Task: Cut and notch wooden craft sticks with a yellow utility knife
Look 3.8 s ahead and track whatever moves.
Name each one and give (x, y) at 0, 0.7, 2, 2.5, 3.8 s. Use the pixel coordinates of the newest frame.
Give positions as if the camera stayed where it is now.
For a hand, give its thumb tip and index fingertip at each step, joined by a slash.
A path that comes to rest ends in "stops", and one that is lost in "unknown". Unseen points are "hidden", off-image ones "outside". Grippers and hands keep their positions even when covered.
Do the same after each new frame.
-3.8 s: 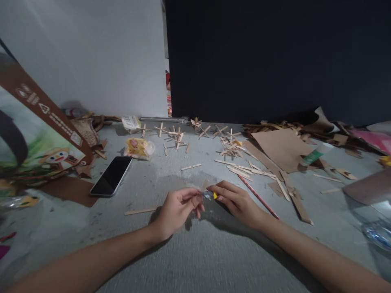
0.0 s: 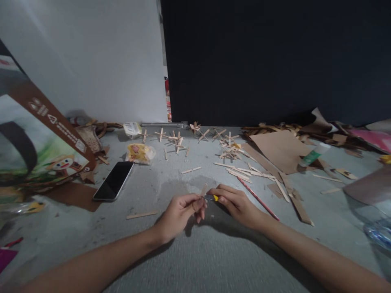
yellow and black utility knife: (218, 199) (219, 199) (220, 194) (223, 215) (226, 224)
wooden craft stick: (202, 197) (203, 198) (195, 190) (194, 190) (197, 192)
left hand: (207, 199)/(204, 214) (209, 201)/(204, 216) (201, 192)/(193, 195) (202, 192)/(194, 194) (203, 197)/(196, 197)
right hand: (219, 199)/(206, 197) (220, 199)/(207, 198) (218, 193)/(208, 190) (207, 204)/(214, 216) (205, 203)/(207, 215)

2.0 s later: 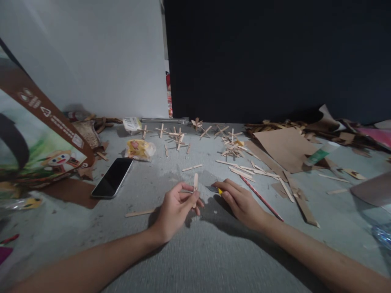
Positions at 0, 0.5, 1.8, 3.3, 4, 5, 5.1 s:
yellow and black utility knife: (222, 193) (225, 215) (228, 225) (230, 201) (227, 207) (226, 226) (227, 227)
wooden craft stick: (195, 188) (195, 189) (198, 191) (205, 200) (198, 190) stops
left hand: (202, 191)/(194, 194) (204, 191)/(195, 192) (204, 196)/(197, 195) (211, 199)/(205, 208) (201, 194)/(200, 201) (196, 198)/(201, 198) (196, 198)/(202, 199)
right hand: (220, 192)/(210, 189) (209, 204)/(216, 215) (206, 202)/(208, 215) (210, 191)/(218, 200) (216, 189)/(216, 194) (207, 201)/(207, 209) (207, 200)/(206, 208)

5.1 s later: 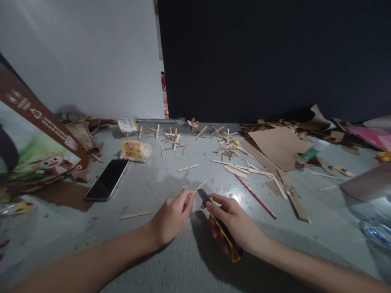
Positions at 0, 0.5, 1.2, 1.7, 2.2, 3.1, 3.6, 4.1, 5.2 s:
yellow and black utility knife: (222, 226) (220, 229) (211, 248) (221, 208) (224, 200) (216, 191) (222, 190) (226, 186) (212, 194)
wooden craft stick: (195, 191) (195, 192) (195, 191) (191, 187) (199, 201) (188, 182) (193, 196) (194, 194) (188, 187)
left hand: (192, 199)/(197, 199) (192, 199)/(196, 198) (194, 200)/(196, 199) (195, 191)/(195, 188) (203, 203)/(202, 203) (188, 185)/(188, 193) (190, 193)/(187, 203) (193, 196)/(193, 190) (188, 189)/(184, 193)
right hand: (201, 201)/(201, 208) (202, 203)/(200, 208) (197, 214)/(191, 221) (214, 189)/(210, 194) (208, 189)/(215, 199) (215, 195)/(207, 186) (217, 192)/(209, 184) (220, 190)/(214, 184) (215, 198)/(204, 190)

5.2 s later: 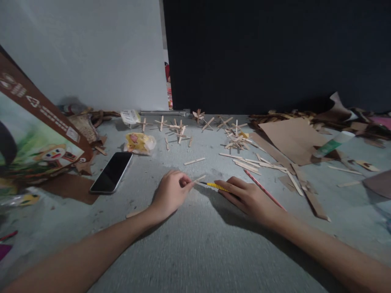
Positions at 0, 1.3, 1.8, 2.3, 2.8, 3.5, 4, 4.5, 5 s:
yellow and black utility knife: (220, 188) hidden (221, 192) (230, 187) (223, 189) (224, 186) stops
wooden craft stick: (194, 181) (195, 181) (194, 181) (191, 176) (196, 177) (199, 181) (199, 183) (200, 183) (201, 187)
left hand: (194, 183)/(190, 186) (193, 182)/(190, 186) (193, 182)/(190, 187) (190, 175)/(190, 180) (200, 179)/(197, 179) (205, 184)/(198, 186) (204, 183)/(199, 183) (204, 183)/(201, 184) (206, 186)/(202, 170)

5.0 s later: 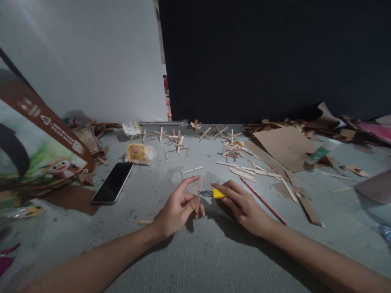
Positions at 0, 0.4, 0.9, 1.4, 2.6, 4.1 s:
right hand: (223, 197)/(208, 184) (223, 196)/(208, 186) (223, 197)/(207, 187) (223, 197)/(207, 186) (223, 197)/(214, 193) (224, 197)/(212, 192)

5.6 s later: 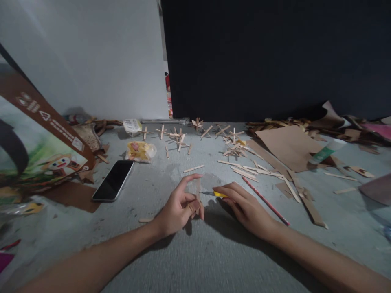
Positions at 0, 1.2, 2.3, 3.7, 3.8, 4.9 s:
yellow and black utility knife: (223, 195) (224, 192) (228, 199) (229, 221) (229, 220) (235, 216)
wooden craft stick: (199, 195) (195, 187) (199, 192) (211, 205) (211, 205) (215, 206)
left hand: (206, 199)/(203, 177) (202, 192)/(191, 168) (207, 195)/(197, 195) (212, 215)/(210, 212) (212, 215)/(210, 211) (213, 213)/(209, 209)
right hand: (225, 197)/(212, 191) (225, 194)/(214, 188) (222, 202)/(213, 192) (218, 208)/(213, 209) (219, 207)/(213, 209) (212, 211)/(214, 213)

